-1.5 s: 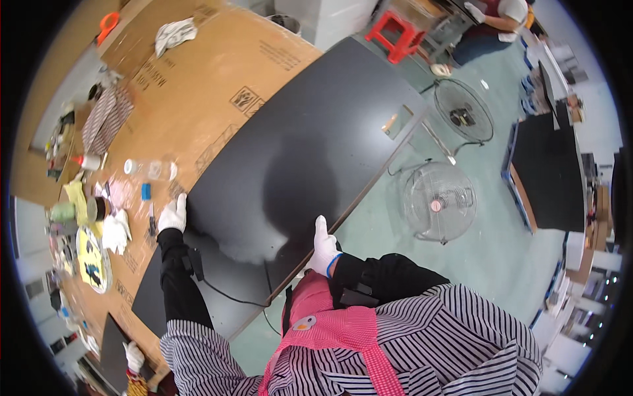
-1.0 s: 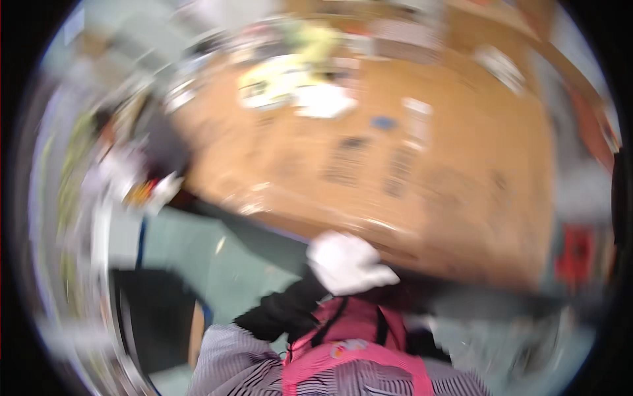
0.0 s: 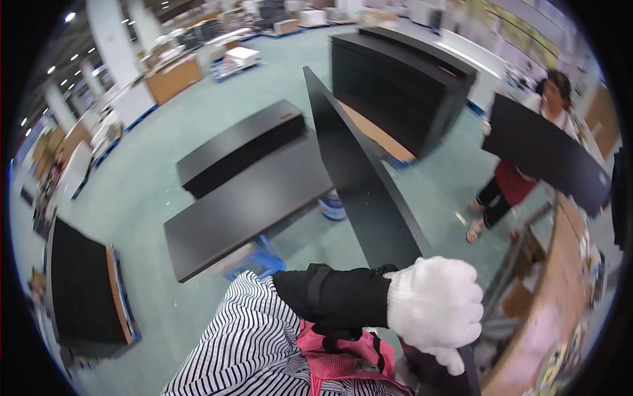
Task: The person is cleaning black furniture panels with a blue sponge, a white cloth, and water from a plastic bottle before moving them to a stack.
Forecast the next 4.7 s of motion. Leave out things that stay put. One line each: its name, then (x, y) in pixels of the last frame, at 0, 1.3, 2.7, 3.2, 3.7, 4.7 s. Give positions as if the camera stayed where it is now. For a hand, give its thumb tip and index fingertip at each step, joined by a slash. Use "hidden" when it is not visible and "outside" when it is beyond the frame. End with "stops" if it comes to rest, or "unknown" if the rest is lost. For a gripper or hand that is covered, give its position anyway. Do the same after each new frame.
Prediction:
black panel with rectangular cutout: (394, 230) (275, 149) (273, 160) (279, 167) (277, 172) (202, 208)
left hand: (445, 366)/(448, 325) (246, 177)/(236, 190) (246, 189)/(240, 191) (243, 196)/(242, 201) (245, 192)/(245, 196) (175, 308)/(183, 319)
right hand: (430, 352)/(424, 348) (336, 237)/(322, 246) (324, 229)/(324, 246) (321, 227)/(319, 242) (323, 228)/(326, 248) (326, 220)/(322, 235)

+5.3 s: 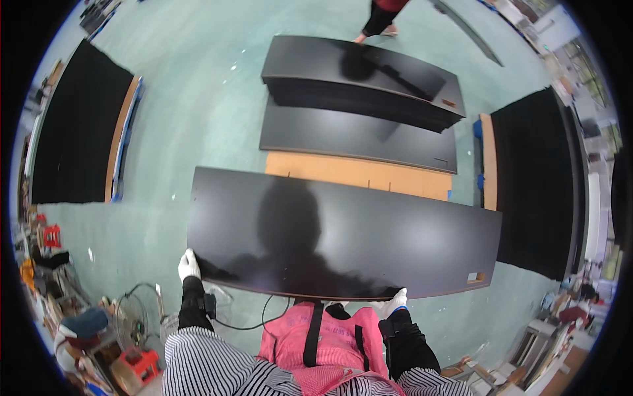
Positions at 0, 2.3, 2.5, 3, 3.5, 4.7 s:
black panel with rectangular cutout: (346, 238) (383, 219) (365, 214) stops
black panel with rectangular cutout: hidden hidden (566, 239) (566, 239) (564, 196) (566, 199)
left hand: (189, 247)/(190, 252) (455, 283)/(454, 273) (454, 284)/(454, 273) (523, 247)/(515, 247) (557, 162)/(546, 163) (566, 205)/(559, 211)
right hand: (404, 285)/(386, 284) (470, 345)/(463, 347) (500, 321)/(493, 325) (572, 254)/(572, 254) (567, 258)/(568, 262) (570, 250)/(572, 253)

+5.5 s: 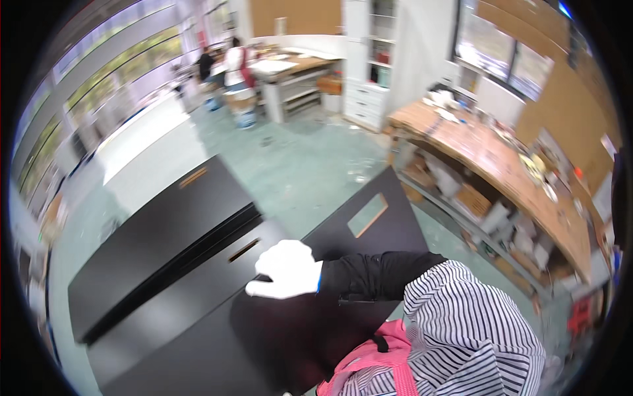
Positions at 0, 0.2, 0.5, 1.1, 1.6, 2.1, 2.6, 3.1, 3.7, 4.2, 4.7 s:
black panel with rectangular cutout: (267, 332) (307, 325) (388, 293) (496, 250) (554, 279) (573, 297) (584, 294) (571, 270) (560, 262) (560, 255) (561, 244)
left hand: (268, 379)/(286, 376) (281, 349)/(298, 350) (338, 304)/(349, 308) (461, 244)/(460, 254) (515, 252)/(511, 261) (541, 266)/(538, 273) (556, 267)/(555, 273) (549, 268)/(550, 270) (555, 285)/(554, 287) (562, 282)/(560, 287) (559, 248)/(557, 246)
right hand: (251, 285)/(276, 275) (328, 264)/(345, 259) (473, 219)/(472, 227) (548, 221)/(545, 237) (569, 224)/(570, 238) (594, 247)/(590, 262) (601, 255)/(598, 267) (598, 261)/(600, 265) (578, 256)/(577, 264) (573, 247)/(575, 251) (562, 235)/(561, 236)

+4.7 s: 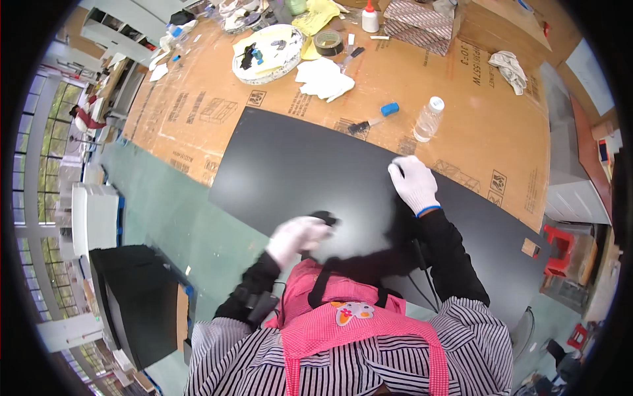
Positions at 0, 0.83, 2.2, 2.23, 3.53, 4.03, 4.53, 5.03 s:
black panel with rectangular cutout: (371, 203) (402, 241) stops
white cleaning cloth: (324, 78) (352, 121) (245, 108) (240, 115) (234, 184) (281, 190) (412, 175) (409, 193)
left hand: (316, 237)/(320, 225) (221, 149)/(214, 137) (220, 148)/(217, 133) (220, 149)/(217, 134) (210, 146)/(213, 135) (215, 131)/(221, 123) (385, 158)/(388, 132) (337, 123)/(339, 114)
right hand: (391, 167)/(397, 165) (366, 124)/(368, 115) (243, 120)/(242, 112) (242, 119)/(242, 110) (225, 193)/(223, 191) (276, 188)/(278, 183) (394, 181)/(391, 176) (407, 202)/(407, 192)

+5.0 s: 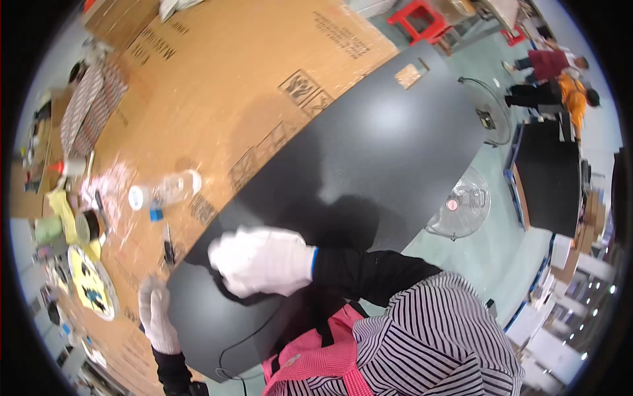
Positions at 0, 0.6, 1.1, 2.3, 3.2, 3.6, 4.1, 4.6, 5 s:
white cleaning cloth: (245, 259) (457, 102) (426, 119) (460, 159) (458, 168) (378, 203) (475, 141) stops
clear plastic bottle with white cap: (165, 190) (165, 190) (165, 190) (157, 231) (207, 311) (296, 320) (412, 232) (455, 196) (444, 204)
left hand: (155, 295)/(149, 277) (216, 250)/(193, 221) (216, 245)/(203, 219) (172, 225)/(158, 214) (228, 298)/(204, 276) (317, 311)/(296, 288) (422, 258)/(400, 230) (461, 207)/(451, 208) (449, 218)/(440, 214)
right hand: (257, 263)/(244, 258) (463, 88)/(468, 86) (411, 138)/(408, 135) (455, 150)/(457, 139) (459, 168)/(462, 158) (379, 212)/(364, 192) (475, 131)/(477, 123) stops

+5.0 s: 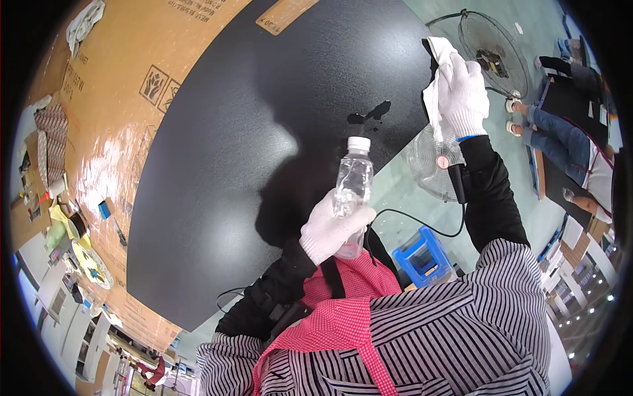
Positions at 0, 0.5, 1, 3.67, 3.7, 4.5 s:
white cleaning cloth: (440, 84) (442, 81) (372, 110) (296, 247) (318, 230) (239, 266)
clear plastic bottle with white cap: (353, 193) (355, 191) (312, 260) (177, 270) (177, 265) (236, 361)
left hand: (366, 211)/(360, 199) (369, 220)/(353, 200) (327, 276)/(309, 242) (195, 250)/(175, 244) (195, 248)/(174, 243) (236, 339)/(228, 343)
right hand: (442, 67)/(450, 56) (442, 68)/(453, 54) (369, 117)/(370, 104) (289, 242)/(280, 235) (307, 227)/(299, 218) (232, 267)/(228, 261)

